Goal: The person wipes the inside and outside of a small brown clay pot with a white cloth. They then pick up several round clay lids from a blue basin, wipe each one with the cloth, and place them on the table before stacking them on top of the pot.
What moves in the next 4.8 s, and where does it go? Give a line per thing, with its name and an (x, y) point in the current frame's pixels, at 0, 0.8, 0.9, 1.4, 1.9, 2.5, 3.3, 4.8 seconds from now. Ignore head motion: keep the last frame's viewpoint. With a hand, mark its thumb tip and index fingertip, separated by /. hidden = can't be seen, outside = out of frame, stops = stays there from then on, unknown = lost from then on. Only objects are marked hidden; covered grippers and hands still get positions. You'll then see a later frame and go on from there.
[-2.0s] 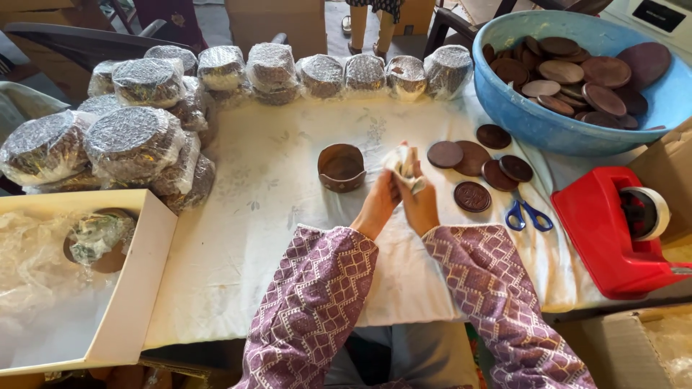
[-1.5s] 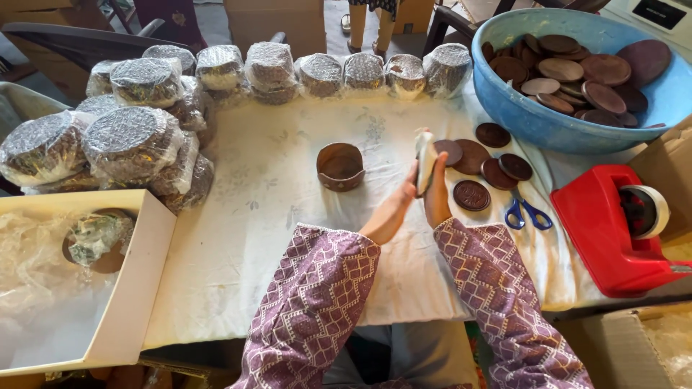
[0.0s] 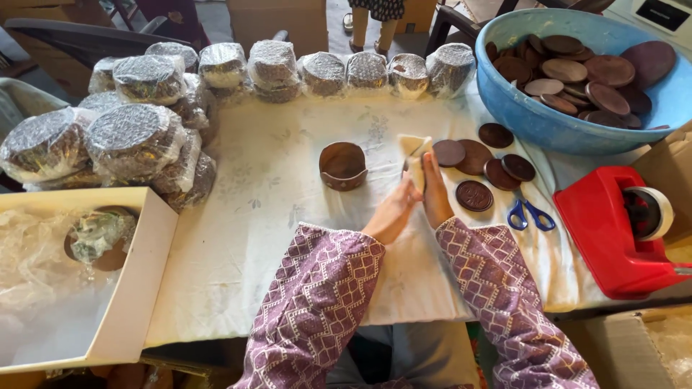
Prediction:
white wiping cloth: (415, 157) (420, 161) (419, 162) (424, 178) (431, 170) (443, 162) (445, 155) (398, 164)
dark brown round lid: (409, 171) (401, 165) (425, 169) (401, 161) (355, 149) (344, 168) stops
smooth brown round lid: (448, 152) (448, 152) (448, 152) (448, 152) (448, 152) (437, 156) (423, 161) hidden
left hand: (406, 181)/(419, 166) (403, 179)/(394, 153) (419, 191)/(419, 159) (408, 185)/(411, 156) (379, 167)/(333, 131) (328, 146)/(301, 135) (350, 153)/(343, 140) (366, 161)/(404, 153)
right hand: (428, 157)/(421, 145) (426, 156)/(417, 156) (430, 158)/(418, 157) (428, 156)/(416, 156) (430, 157)/(428, 154) (441, 153)/(442, 151) (430, 155)/(439, 148) (406, 166)/(399, 152)

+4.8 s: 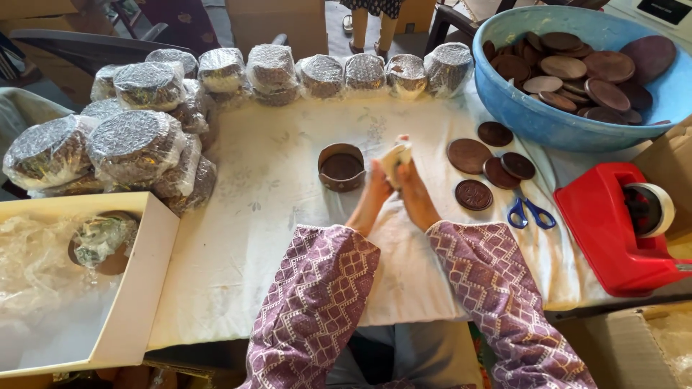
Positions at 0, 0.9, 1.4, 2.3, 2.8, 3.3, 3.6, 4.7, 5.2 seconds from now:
white wiping cloth: (397, 161) (416, 157) (399, 157) (406, 168) (418, 166) (420, 165) (390, 174) (406, 169) (412, 160)
left hand: (364, 159)/(402, 150) (385, 170)/(391, 160) (368, 162)/(402, 160) (413, 189)/(401, 161) (397, 173)/(399, 163) (395, 173)/(403, 165) (375, 163)/(395, 161) (405, 184)/(400, 158) (387, 171)/(388, 165)
right hand: (405, 163)/(398, 150) (412, 160)/(416, 149) (404, 165)/(401, 141) (419, 160)/(395, 155) (416, 155)/(410, 153) (424, 154)/(423, 151) (397, 166)/(395, 152) (413, 159)/(398, 158) (405, 159)/(412, 152)

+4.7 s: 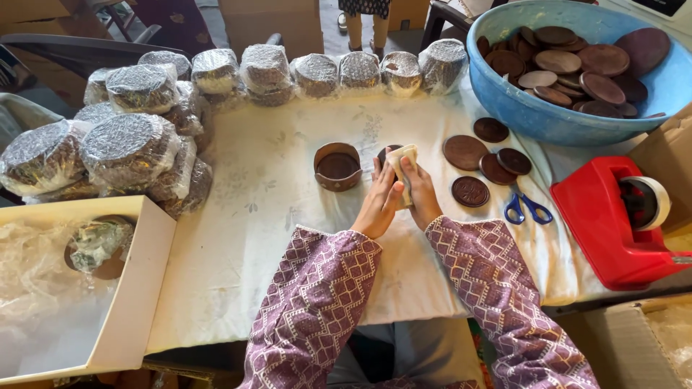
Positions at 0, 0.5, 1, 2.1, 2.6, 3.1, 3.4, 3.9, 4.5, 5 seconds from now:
white wiping cloth: (402, 169) (408, 159) (393, 163) (417, 160) (385, 173) (388, 171) (376, 179) (376, 177) (390, 170) (382, 176)
smooth brown round lid: (390, 161) (394, 168) (387, 170) (390, 169) (389, 164) (374, 160) (369, 153) (378, 153) (377, 165) (374, 160)
left hand: (401, 184)/(396, 158) (383, 171)/(385, 165) (369, 160)/(392, 161) (381, 173)/(377, 161) (367, 160)/(392, 159) (363, 160)/(369, 150) (350, 156)/(356, 145) (356, 159)/(365, 149) (367, 163)/(376, 153) (359, 160)/(367, 152)
right hand: (408, 158)/(394, 157) (401, 159)/(407, 152) (388, 168)/(395, 137) (404, 161)/(408, 151) (380, 179)/(380, 148) (379, 179)/(379, 149) (370, 187)/(365, 162) (372, 188)/(364, 162) (380, 176)/(381, 144) (379, 185)/(378, 152)

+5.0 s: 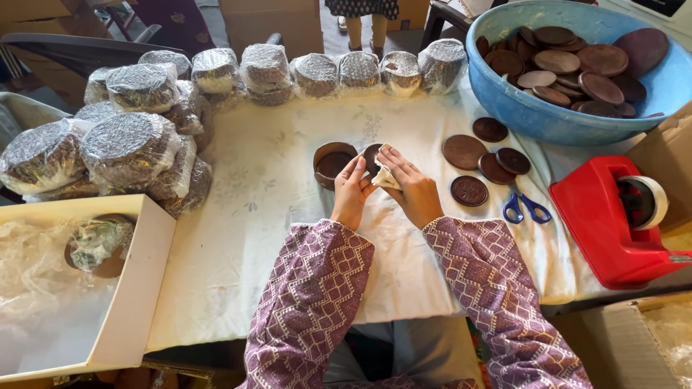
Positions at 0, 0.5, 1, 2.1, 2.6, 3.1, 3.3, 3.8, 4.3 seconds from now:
white wiping cloth: (385, 175) (415, 169) (396, 172) (418, 168) (400, 170) (419, 164) (418, 168) (398, 174) (413, 162)
smooth brown round lid: (376, 160) (379, 165) (383, 162) (394, 162) (391, 169) (397, 162) (396, 157) (387, 163) (398, 150)
left hand: (361, 160)/(370, 151) (370, 158)/(366, 142) (350, 154)/(388, 150) (413, 194)/(398, 152) (380, 162)/(392, 152) (416, 193)/(405, 154) (409, 181)/(394, 142) (380, 164)/(387, 159) (399, 174)/(393, 147)
right hand: (382, 185)/(380, 152) (403, 160)/(404, 158) (387, 170)/(392, 144) (409, 160)/(405, 161) (395, 166)/(397, 150) (416, 156)/(402, 154) (410, 158)/(408, 161) (394, 174)/(394, 148) (402, 164)/(397, 166)

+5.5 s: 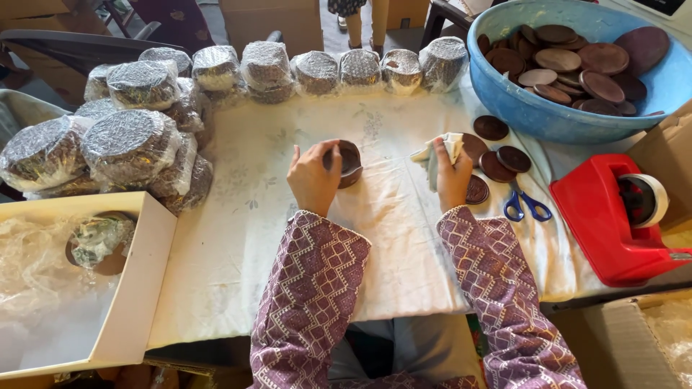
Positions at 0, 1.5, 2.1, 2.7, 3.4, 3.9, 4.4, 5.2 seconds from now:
white wiping cloth: (438, 153) (468, 169) (418, 162) (369, 152) (372, 160) (376, 160) (373, 160) (370, 157)
dark patterned round lid: (472, 190) (466, 193) (380, 168) (358, 150) hidden hidden hidden (352, 149)
left hand: (338, 148)/(337, 142) (333, 144)/(337, 142) (380, 165)/(383, 155) (322, 143)/(361, 137) (336, 149)/(374, 144) (346, 152)/(376, 155) (341, 153)/(379, 149) (313, 144)/(358, 136)
right hand: (438, 140)/(435, 143) (452, 189)/(469, 174) (400, 154)/(410, 156) (366, 182)/(364, 151) (366, 188)/(361, 157) (368, 185)/(363, 154) (369, 184)/(364, 154) (366, 185)/(360, 160)

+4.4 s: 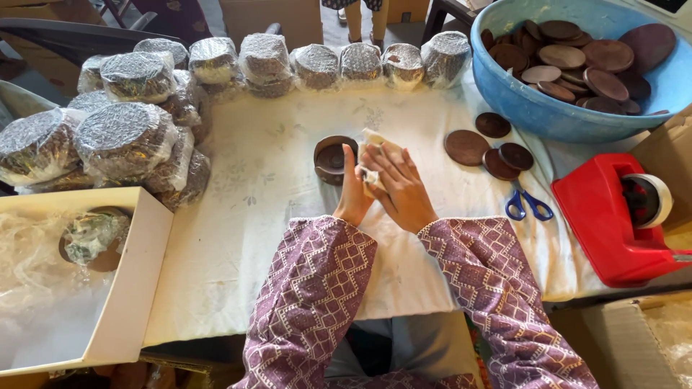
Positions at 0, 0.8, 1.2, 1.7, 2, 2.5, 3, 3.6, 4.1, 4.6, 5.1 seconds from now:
white wiping cloth: (376, 158) (373, 155) (369, 159) (372, 159) (377, 152) (382, 156) (384, 159) (377, 161) (391, 164) (394, 156) (407, 154)
dark patterned round lid: hidden (355, 146) (376, 153) (376, 154) (373, 154) (368, 153) (373, 155) (375, 155) (378, 154) (383, 156) (374, 157)
left hand: (343, 150)/(381, 146) (315, 140)/(361, 133) (339, 144)/(376, 144) (345, 145)/(376, 145) (337, 145)/(373, 139) (328, 141)/(373, 138) (334, 142)/(378, 144) (338, 145)/(382, 143) (368, 153)/(378, 144) (368, 150)/(384, 152) (367, 151)/(375, 144)
right hand: (371, 182)/(367, 152) (368, 183)/(362, 157) (366, 190)/(361, 157) (367, 194)/(363, 155) (374, 183)/(367, 150) (387, 174)/(385, 144) (385, 175)/(377, 155) (374, 183)/(375, 151) (390, 166)/(389, 154) (390, 172)/(393, 145) (405, 169)/(412, 142)

